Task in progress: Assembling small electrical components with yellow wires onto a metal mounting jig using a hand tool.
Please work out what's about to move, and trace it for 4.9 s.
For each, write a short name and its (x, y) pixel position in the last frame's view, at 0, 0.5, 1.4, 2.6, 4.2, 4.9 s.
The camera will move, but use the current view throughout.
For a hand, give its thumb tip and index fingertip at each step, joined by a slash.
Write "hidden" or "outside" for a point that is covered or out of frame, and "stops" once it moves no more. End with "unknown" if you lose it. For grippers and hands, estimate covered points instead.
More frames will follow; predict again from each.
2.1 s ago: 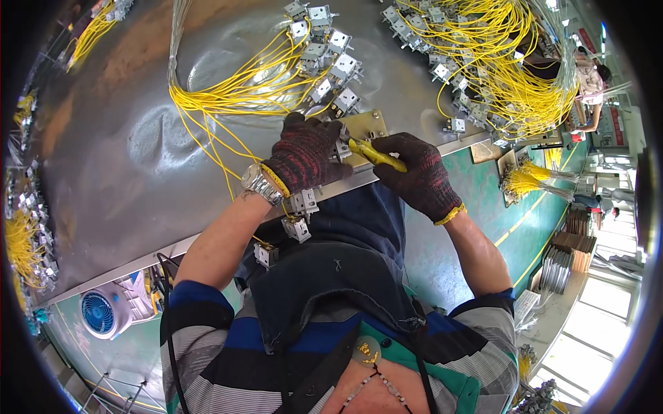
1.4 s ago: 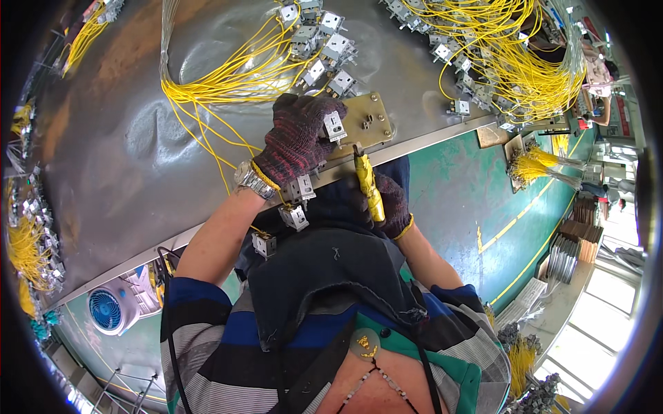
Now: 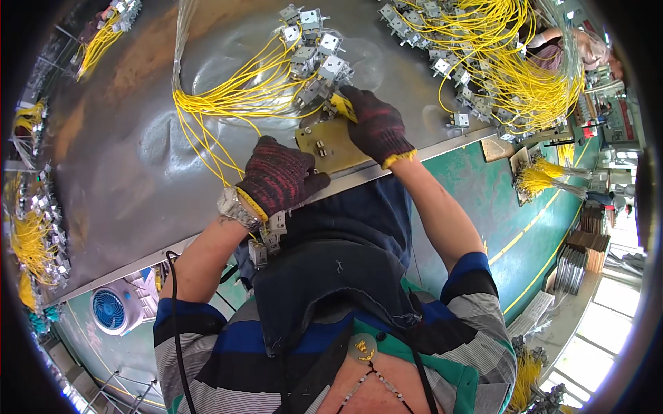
yellow-handled hand tool: (344, 107) (346, 103) (334, 139) (369, 156) (368, 191) (312, 95)
metal component with yellow wire: (329, 106) (320, 110) hidden (338, 143) (330, 133) (301, 196)
metal component with yellow wire: (310, 91) (310, 91) (310, 91) (310, 91) (310, 91) (295, 117)
left hand: (325, 186)/(304, 169) (309, 154)/(305, 104) (324, 176)/(312, 144) (350, 167)/(339, 139) (334, 151)/(335, 122) (319, 178)/(306, 157)
right hand: (347, 121)/(345, 95) (329, 123)/(331, 107) (327, 157)/(331, 128) (376, 171)/(367, 145) (378, 184)/(354, 193) (311, 111)/(307, 80)

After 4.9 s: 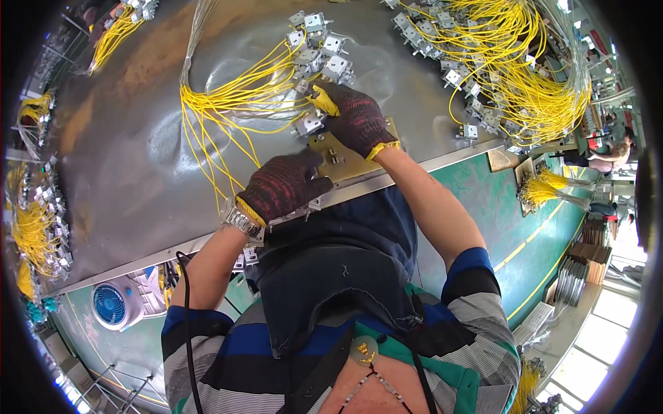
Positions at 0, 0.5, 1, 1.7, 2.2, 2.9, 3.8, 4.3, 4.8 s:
yellow-handled hand tool: (324, 101) (329, 116) (365, 140) (367, 153) (383, 165) (381, 160) (382, 203) (378, 200) (378, 205)
metal component with yellow wire: (314, 203) (337, 193) stops
metal component with yellow wire: (309, 123) (302, 118) (343, 138) (351, 152) (351, 152) (351, 148) (347, 146) stops
left hand: (329, 184)/(317, 162) (318, 163)/(286, 106) (344, 186)/(332, 129) (352, 175)/(344, 141) (356, 173)/(351, 146) (359, 169)/(349, 142) (342, 160)/(349, 134) (343, 159)/(347, 130) (342, 156)/(347, 126)
right hand: (323, 117)/(320, 86) (322, 134)/(320, 110) (344, 153)/(355, 131) (356, 169)/(357, 146) (390, 181)/(381, 151) (386, 174)/(377, 146) (393, 201)/(363, 194) (382, 200)/(359, 194) (382, 202)/(363, 199)

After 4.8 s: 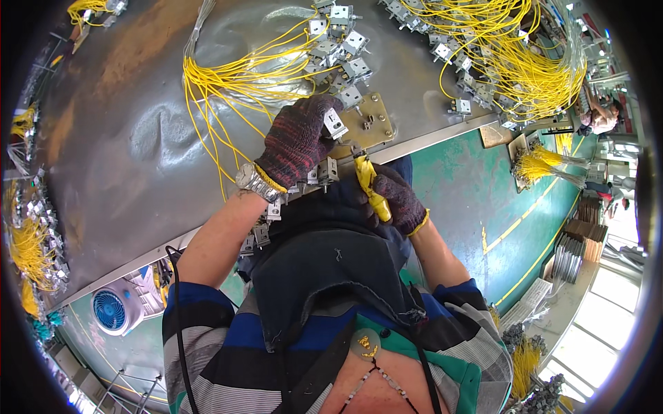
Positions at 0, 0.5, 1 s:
yellow-handled hand tool: (371, 186) (365, 179) (367, 106)
left hand: (331, 136)/(334, 105) (323, 149)/(326, 116) (329, 155)/(319, 123)
right hand: (375, 183)/(355, 180) (359, 195)/(360, 171) (350, 117)/(354, 107)

